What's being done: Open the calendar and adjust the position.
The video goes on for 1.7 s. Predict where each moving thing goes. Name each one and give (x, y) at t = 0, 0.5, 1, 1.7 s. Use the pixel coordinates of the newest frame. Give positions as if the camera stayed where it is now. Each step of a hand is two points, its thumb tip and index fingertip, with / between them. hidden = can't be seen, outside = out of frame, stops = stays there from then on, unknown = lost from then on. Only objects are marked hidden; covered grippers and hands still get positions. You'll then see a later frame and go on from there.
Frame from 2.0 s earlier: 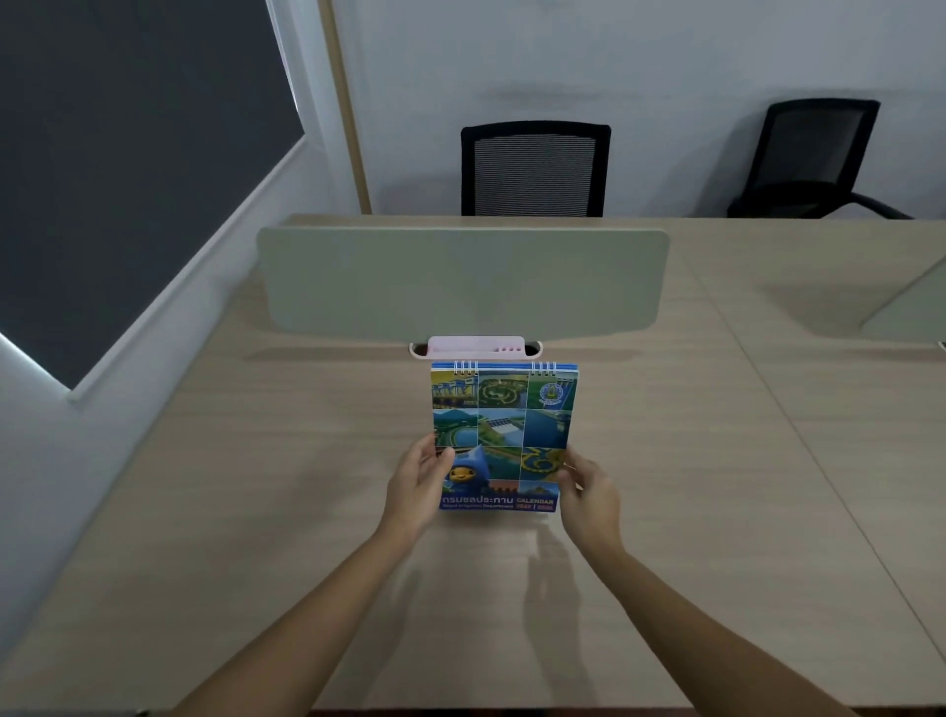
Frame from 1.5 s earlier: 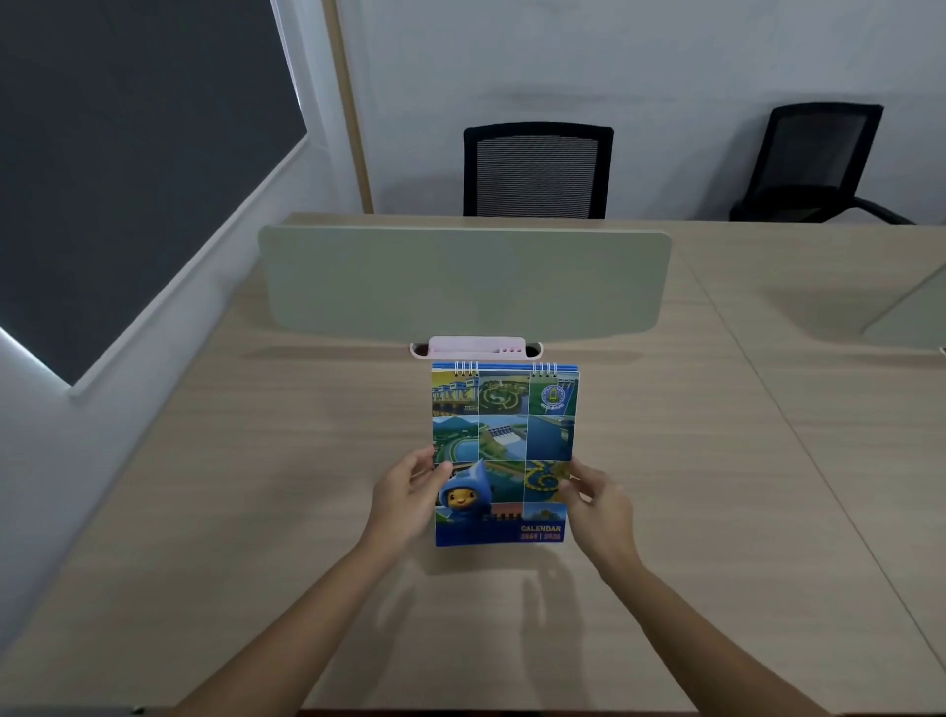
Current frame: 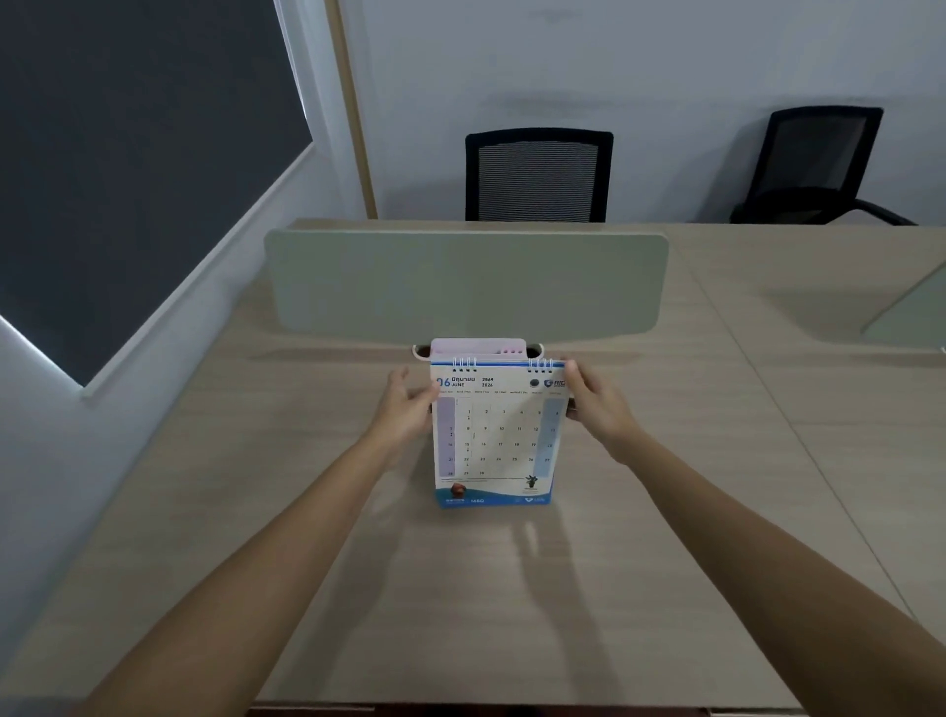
blue spiral-bound desk calendar: (497, 433) (496, 432) (582, 367) (623, 318)
left hand: (437, 382)/(411, 368) (438, 418)/(447, 408) (532, 351)/(539, 341) (580, 303)/(579, 302)
right hand: (565, 361)/(547, 371) (556, 438)/(550, 433) (643, 377)/(632, 372) (670, 315)/(662, 311)

